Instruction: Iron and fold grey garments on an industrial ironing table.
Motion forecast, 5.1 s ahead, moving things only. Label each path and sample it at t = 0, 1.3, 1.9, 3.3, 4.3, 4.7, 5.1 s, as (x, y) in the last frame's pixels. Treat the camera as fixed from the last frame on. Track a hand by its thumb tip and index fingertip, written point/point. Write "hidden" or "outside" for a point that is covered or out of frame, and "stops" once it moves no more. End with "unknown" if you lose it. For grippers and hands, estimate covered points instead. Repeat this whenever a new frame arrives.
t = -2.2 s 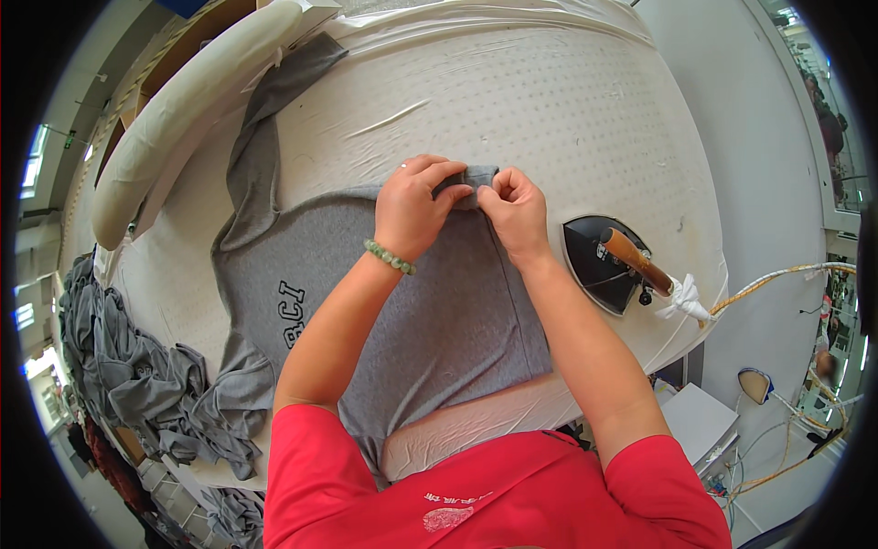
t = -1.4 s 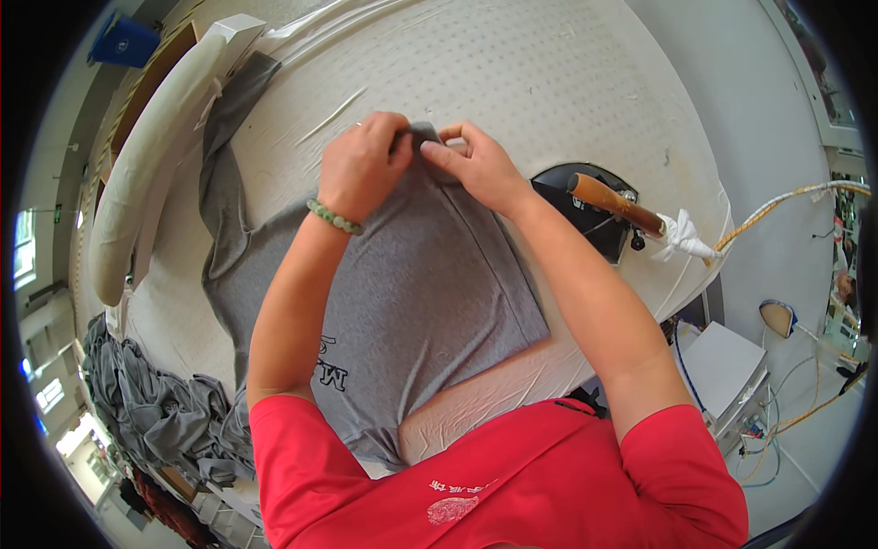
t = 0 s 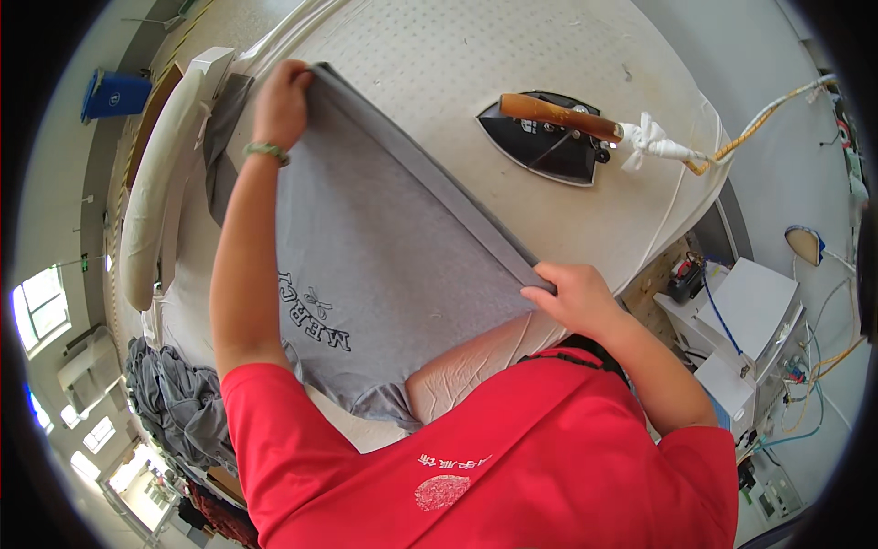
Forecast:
grey MERCI hoodie: (370, 247) (337, 233) (355, 259) (345, 268) (325, 236) (352, 264) (358, 269)
left hand: (305, 73)/(305, 68) (421, 127)/(386, 102) (532, 244)/(506, 206) (307, 157)/(299, 151) (426, 148)/(392, 114) (551, 273)/(538, 233) (373, 395)/(360, 416)
right hand: (525, 293)/(547, 285) (463, 198)/(473, 206) (536, 245)/(538, 235) (375, 126)/(365, 97) (479, 250)/(466, 204) (482, 261)/(474, 214) (468, 259)/(457, 216)

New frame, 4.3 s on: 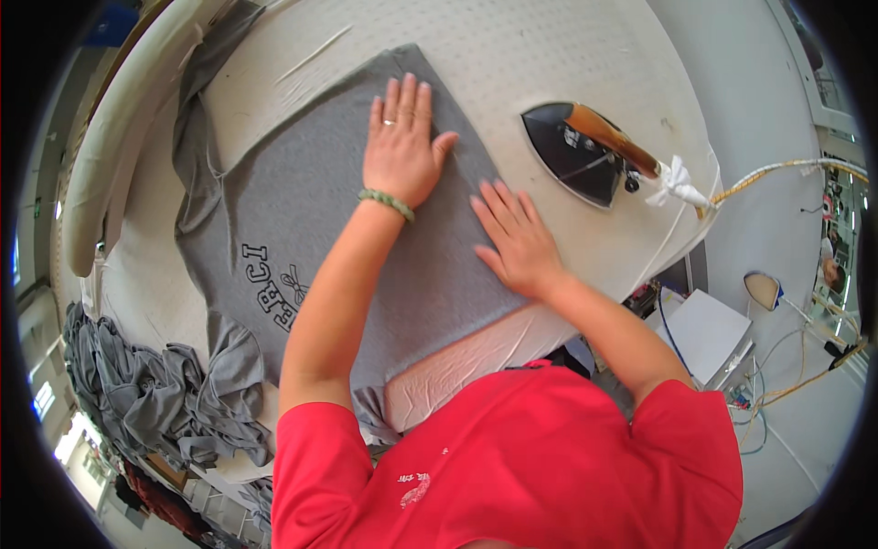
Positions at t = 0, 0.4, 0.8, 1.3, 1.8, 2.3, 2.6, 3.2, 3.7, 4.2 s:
grey MERCI hoodie: (322, 213) (351, 252) (335, 253) (335, 258) (339, 257) (309, 290) (322, 334) (303, 350) (319, 353) (303, 326)
left hand: (451, 132)/(421, 87) (548, 286)/(543, 245) (336, 394)/(318, 416) (337, 411)/(322, 418) (340, 390)/(314, 410) (316, 385)/(319, 382) (327, 390)/(332, 389) (328, 396)/(331, 397) (329, 393)/(321, 395) (293, 379)/(270, 364)
right hand: (482, 252)/(479, 203) (496, 268)/(500, 217) (469, 261)/(471, 214) (463, 251)/(463, 202) (471, 246)/(469, 201) (304, 415)/(288, 420) (219, 342)/(206, 342) (278, 341)/(278, 338) (267, 348)/(264, 351) (240, 304)/(227, 311)

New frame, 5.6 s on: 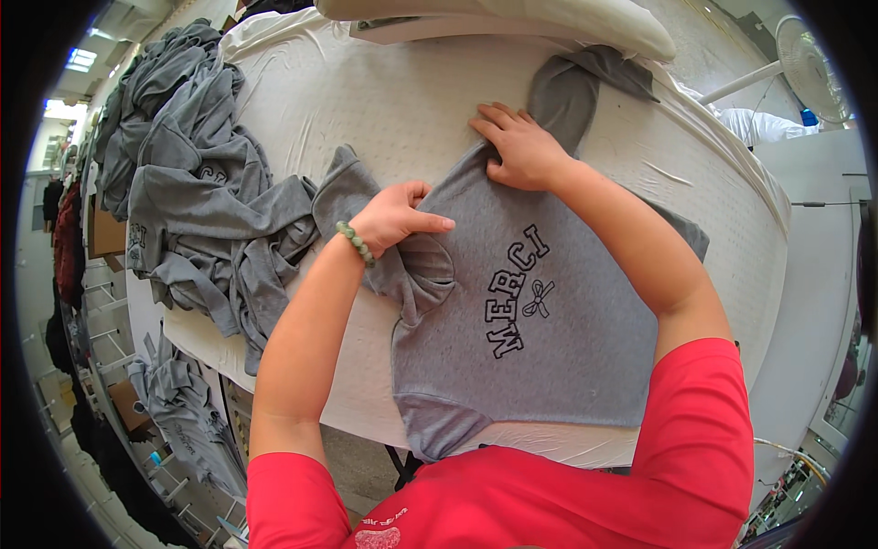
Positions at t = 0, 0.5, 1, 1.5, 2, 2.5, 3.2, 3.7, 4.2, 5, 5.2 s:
left hand: (442, 221)/(442, 206) (435, 227)/(441, 221) (410, 203)/(407, 196) (419, 208)/(420, 190) (410, 201)/(461, 138) (408, 202)/(459, 133) (462, 133)/(451, 131) (491, 151)/(493, 147) (497, 161)/(499, 159) (433, 213)/(417, 216) (439, 214)/(423, 213)
right hand: (494, 161)/(477, 122) (495, 162)/(477, 120) (486, 150)/(471, 130) (466, 135)/(462, 125) (587, 100)/(591, 72) (506, 242)/(498, 210) (553, 217)/(569, 185) (558, 193)/(561, 187) (563, 173)/(562, 173) (474, 133)/(466, 131) (475, 137)/(466, 129)

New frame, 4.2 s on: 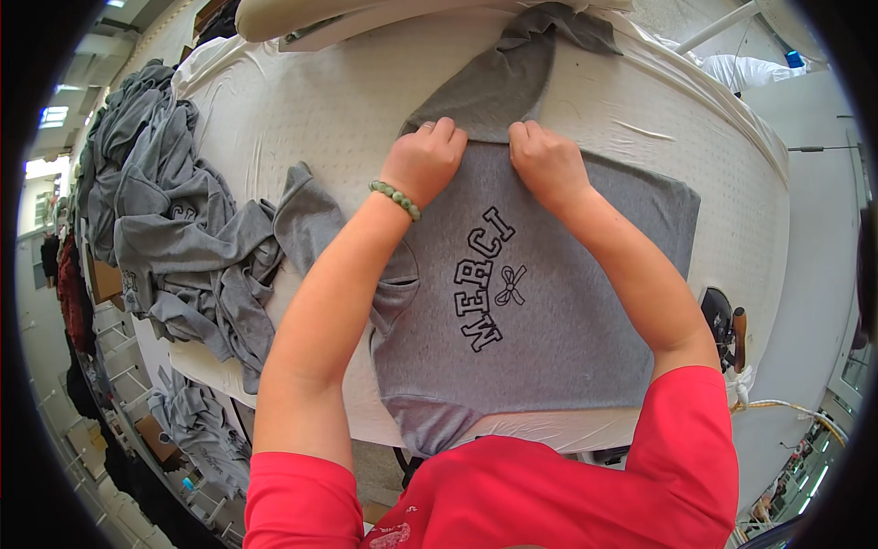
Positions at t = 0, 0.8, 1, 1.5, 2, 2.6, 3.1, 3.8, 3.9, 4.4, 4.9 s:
left hand: (450, 146)/(451, 144) (390, 213)/(376, 217) (394, 213)/(380, 214) (387, 211)/(376, 208) (376, 212)/(371, 207) (370, 208)/(407, 137) (367, 207)/(394, 150) (372, 202)/(411, 132) (372, 199)/(409, 130) (367, 205)/(404, 125) (367, 206)/(402, 126)
right hand: (524, 147)/(522, 147) (422, 121)/(415, 120) (424, 125)/(415, 118) (418, 120)/(418, 117) (408, 200)/(396, 162) (458, 126)/(450, 104) (469, 90)/(443, 75) (435, 152)/(419, 123) (459, 137)/(456, 100) (420, 204)/(419, 155) (639, 238)/(654, 202)

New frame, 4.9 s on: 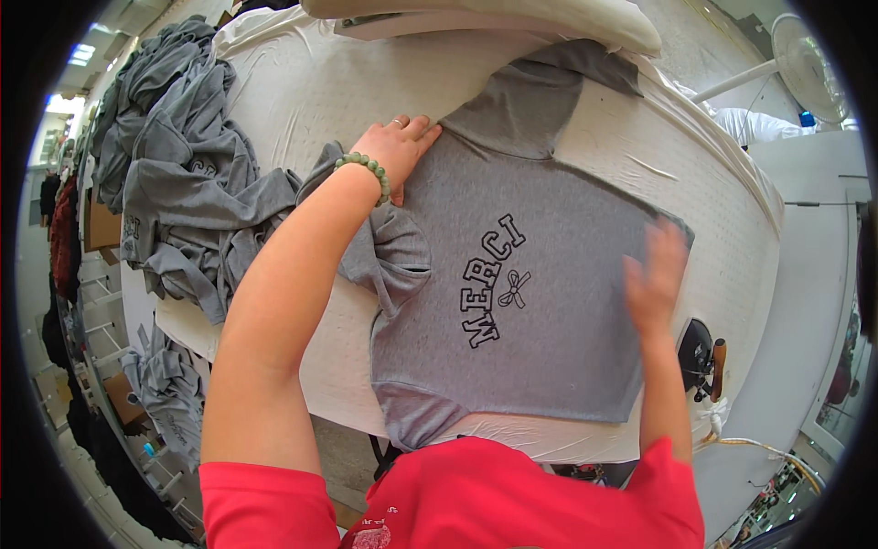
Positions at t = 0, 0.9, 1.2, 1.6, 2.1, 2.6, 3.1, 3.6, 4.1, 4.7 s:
grey MERCI hoodie: (528, 288) (528, 288) (528, 288) (528, 288) (472, 302) (508, 300) (454, 337) (441, 337) (472, 296) (472, 296)
black steam iron with wooden handle: (701, 357) (532, 223) (455, 166) (429, 196) (513, 341) (465, 349) (502, 339) (502, 339) (496, 335) (419, 328)
left hand: (388, 196)/(435, 127) (392, 193)/(440, 123) (395, 198)/(392, 161) (359, 291)/(355, 284) (388, 366)/(383, 364) (364, 341)/(359, 335) (395, 354)/(394, 358) (395, 360)/(387, 359) (387, 357)/(387, 290) (387, 354)/(360, 290)
right hand: (634, 264)/(653, 233) (553, 209)/(579, 198) (468, 140)/(495, 140) (437, 184)/(456, 169) (526, 336)/(550, 296) (470, 347)/(494, 314) (409, 280)/(408, 279) (383, 274)/(382, 270) (472, 320)/(490, 284) (393, 336)/(427, 323)

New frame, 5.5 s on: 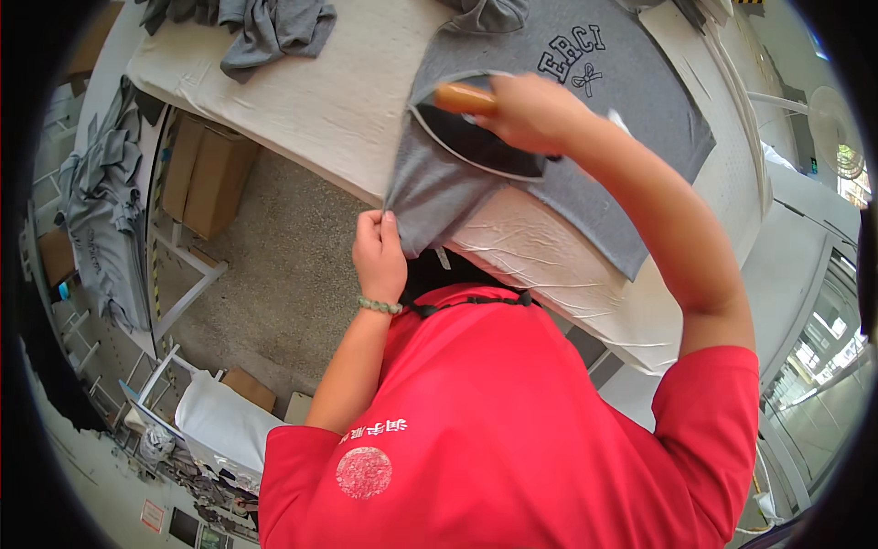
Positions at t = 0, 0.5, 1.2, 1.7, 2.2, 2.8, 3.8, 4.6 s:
black steam iron with wooden handle: (477, 126) (589, 180) (469, 131) (592, 151) (580, 22) (621, 115) (702, 194) (685, 216)
left hand: (386, 215)/(387, 221) (375, 162)/(358, 162) (396, 74)/(387, 71) outside outside (626, 17)/(646, 31) (650, 48)/(673, 46) (684, 138)/(697, 122)
right hand: (483, 120)/(504, 113) (612, 179)/(621, 173) (474, 140)/(486, 118) (618, 135)/(635, 130) outside/(620, 14) (650, 95)/(662, 101) (727, 182)/(724, 197) (713, 217)/(715, 220)

